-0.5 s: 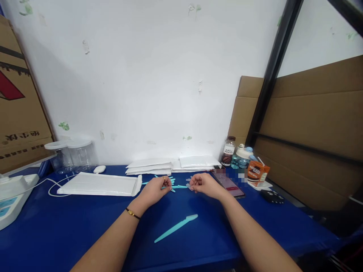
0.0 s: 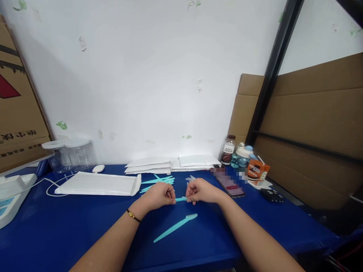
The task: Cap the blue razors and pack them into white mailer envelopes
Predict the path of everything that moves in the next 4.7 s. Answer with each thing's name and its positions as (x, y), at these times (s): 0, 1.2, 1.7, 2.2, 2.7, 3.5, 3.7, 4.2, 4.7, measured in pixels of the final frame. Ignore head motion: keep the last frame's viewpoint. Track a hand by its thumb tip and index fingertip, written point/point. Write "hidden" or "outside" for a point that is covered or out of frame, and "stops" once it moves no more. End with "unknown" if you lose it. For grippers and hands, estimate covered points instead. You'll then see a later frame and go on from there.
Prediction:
light blue razor: hidden hidden (169, 191) (168, 191) (168, 190) (175, 201) stops
clear razor cap: (185, 199) (189, 206) stops
clear razor cap: hidden (185, 185) (186, 192) (187, 192) (186, 190) (188, 201) stops
left hand: (176, 202)/(174, 201) (172, 182)/(172, 184) (171, 192)/(171, 188) (154, 185)/(164, 179) (169, 191)/(168, 191) (177, 196)/(174, 196) (162, 184)/(163, 186) (156, 186)/(157, 186) (153, 184)/(152, 187)
right hand: (188, 202)/(189, 200) (189, 187)/(189, 187) (190, 194)/(190, 194) (191, 194)/(191, 194) (190, 192)/(191, 192) (192, 189)/(192, 191) (200, 180)/(199, 182) (197, 187)/(197, 189) (197, 189)/(193, 188)

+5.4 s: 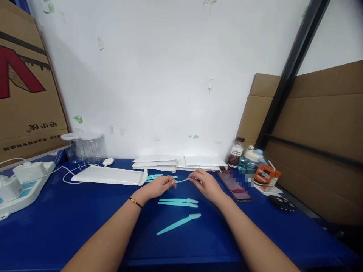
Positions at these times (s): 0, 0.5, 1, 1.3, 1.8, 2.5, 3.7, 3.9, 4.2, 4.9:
light blue razor: (174, 183) (174, 189) (176, 195) (176, 195) (176, 195) (176, 195) (176, 195) (176, 195) (176, 195) hidden
light blue razor: hidden hidden hidden (159, 177) (169, 182) (172, 184) (176, 190) (178, 191) (176, 192) hidden
clear razor cap: (188, 179) (187, 189) (189, 194) (189, 194) (189, 194) (189, 194) hidden hidden hidden hidden
left hand: (175, 180)/(175, 189) (177, 184)/(176, 189) (157, 181)/(158, 181) (160, 175)/(160, 178) (175, 179)/(174, 185) (177, 182)/(174, 189) (179, 188)/(180, 186) (181, 191)/(182, 187) (174, 191)/(175, 194) (163, 181)/(166, 177)
right hand: (193, 179)/(189, 179) (189, 191)/(188, 192) (206, 182)/(203, 182) (202, 186)/(201, 186) (197, 190)/(195, 188) (194, 186)/(191, 186) (192, 191)/(190, 192) (190, 192)/(188, 193) (191, 193)/(189, 193) (204, 182)/(200, 181)

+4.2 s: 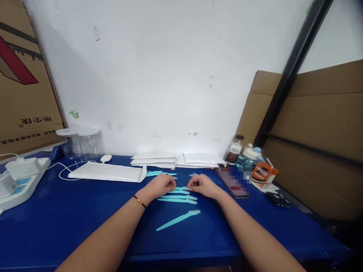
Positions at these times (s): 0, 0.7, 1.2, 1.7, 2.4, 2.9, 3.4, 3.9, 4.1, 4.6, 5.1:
light blue razor: hidden hidden (162, 177) (173, 184) (174, 186) (174, 186) (174, 186) hidden hidden hidden hidden
light blue razor: hidden hidden hidden hidden (149, 175) (164, 181) (174, 183) (174, 189) stops
light blue razor: hidden hidden hidden hidden hidden hidden hidden (159, 172) (161, 172) (170, 181) (173, 183)
clear razor cap: hidden hidden (195, 179) (188, 184) (187, 186) (187, 186) (187, 186) hidden hidden hidden hidden
clear razor cap: hidden hidden hidden hidden hidden (197, 180) (187, 183) (187, 187) stops
left hand: (173, 188)/(174, 191) (162, 178)/(165, 174) (163, 177)/(164, 176) (174, 183)/(173, 185) (153, 177)/(150, 174) (161, 181)/(161, 182) (173, 183)/(173, 185) (162, 176)/(162, 173) (160, 176)/(162, 174) (168, 178)/(167, 182) (173, 180)/(170, 184)
right hand: (190, 189)/(188, 190) (202, 179)/(199, 178) (200, 181)/(197, 182) (192, 185)/(192, 186) (204, 175)/(200, 175) (199, 183)/(198, 181) (191, 184)/(188, 184) (202, 177)/(198, 176) (199, 178)/(194, 175) (195, 180)/(192, 182) (195, 182)/(192, 183)

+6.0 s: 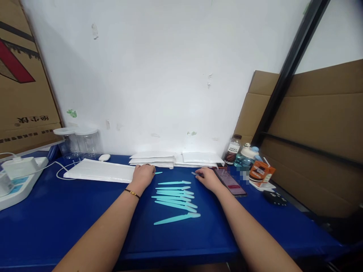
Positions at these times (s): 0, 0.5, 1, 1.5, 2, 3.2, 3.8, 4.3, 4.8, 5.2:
light blue razor: (152, 174) (165, 179) (170, 180) (173, 181) hidden hidden hidden hidden hidden hidden
clear razor cap: (193, 173) (191, 178) (187, 178) (184, 181) hidden hidden hidden hidden hidden hidden
bunch of light blue razors: hidden hidden hidden hidden (177, 194) (179, 200) (193, 201) (186, 196) (191, 196) (211, 196)
white mailer envelope: (104, 171) (104, 171) (104, 171) (104, 171) (104, 171) (104, 171) (104, 171) (104, 171) (119, 179) (123, 178)
left hand: (154, 173)/(154, 174) (166, 175)/(168, 177) (169, 177)/(170, 182) (173, 179)/(174, 183) (174, 198)/(174, 178) (177, 203)/(174, 182) (195, 175)/(202, 187) (172, 174)/(167, 163) (155, 204)/(155, 183) (133, 202)/(146, 169)
right hand: (198, 175)/(195, 174) (196, 180)/(193, 179) (193, 179)/(189, 179) (189, 181)/(185, 181) (183, 201)/(179, 177) (188, 210)/(183, 202) (182, 205)/(180, 188) (179, 203)/(179, 205) (183, 204)/(181, 201) (200, 197)/(196, 193)

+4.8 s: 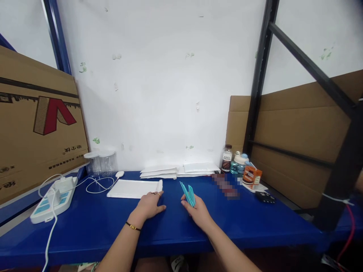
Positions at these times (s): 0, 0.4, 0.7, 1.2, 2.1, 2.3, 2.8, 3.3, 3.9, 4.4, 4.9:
bunch of light blue razors: (189, 196) (204, 195) (202, 196) (189, 195) hidden hidden hidden hidden hidden hidden hidden
white mailer envelope: (135, 189) (137, 189) (137, 189) (159, 195) (176, 173) (173, 170) (170, 180) (173, 182) (196, 166) stops
white mailer envelope: (159, 170) (159, 170) (159, 170) (159, 170) (159, 170) (159, 170) (159, 170) (159, 170) (159, 170) (157, 166) (173, 172)
left hand: (164, 206)/(162, 191) (147, 206)/(155, 180) (147, 206)/(155, 187) (171, 208)/(177, 192) (184, 177)/(178, 166) (180, 171)/(173, 161) (181, 185)/(163, 160) (172, 191)/(181, 179) (161, 173)/(167, 176) (159, 172)/(164, 176) (153, 169)/(157, 168)
right hand: (184, 202)/(183, 201) (195, 195)/(194, 194) (194, 198)/(192, 199) (201, 196)/(198, 194) (192, 152)/(178, 148) (186, 152)/(180, 148) (178, 166)/(174, 157) (190, 165)/(187, 163) (207, 158)/(208, 159) (171, 164)/(169, 164) (190, 174)/(188, 173)

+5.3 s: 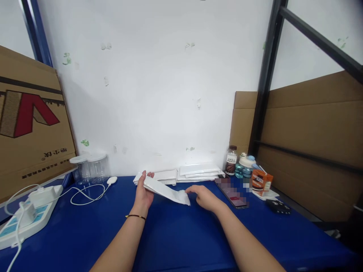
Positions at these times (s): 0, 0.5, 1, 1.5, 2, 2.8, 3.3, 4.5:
white mailer envelope: (164, 190) (165, 178) (151, 176) (122, 173) (126, 197) stops
bunch of light blue razors: hidden (187, 196) (183, 197) (176, 196) (182, 196) (191, 193) stops
light blue razor: hidden hidden hidden hidden hidden (183, 202) (185, 213) (189, 225)
light blue razor: hidden hidden hidden hidden hidden hidden (188, 201) (183, 211)
clear razor cap: hidden hidden hidden hidden hidden (192, 201) (211, 208) hidden
left hand: (146, 174)/(146, 172) (157, 160)/(154, 152) (141, 157)/(141, 152) (111, 156)/(112, 151) (149, 209)/(155, 180) (184, 199)/(185, 199) (185, 218)/(184, 221) (183, 230)/(185, 215)
right hand: (201, 197)/(186, 193) (200, 193)/(190, 187) (180, 209)/(179, 188) (184, 200)/(179, 191) (190, 199)/(186, 191) (189, 201)/(190, 198) (207, 212)/(207, 210) (211, 207)/(208, 199)

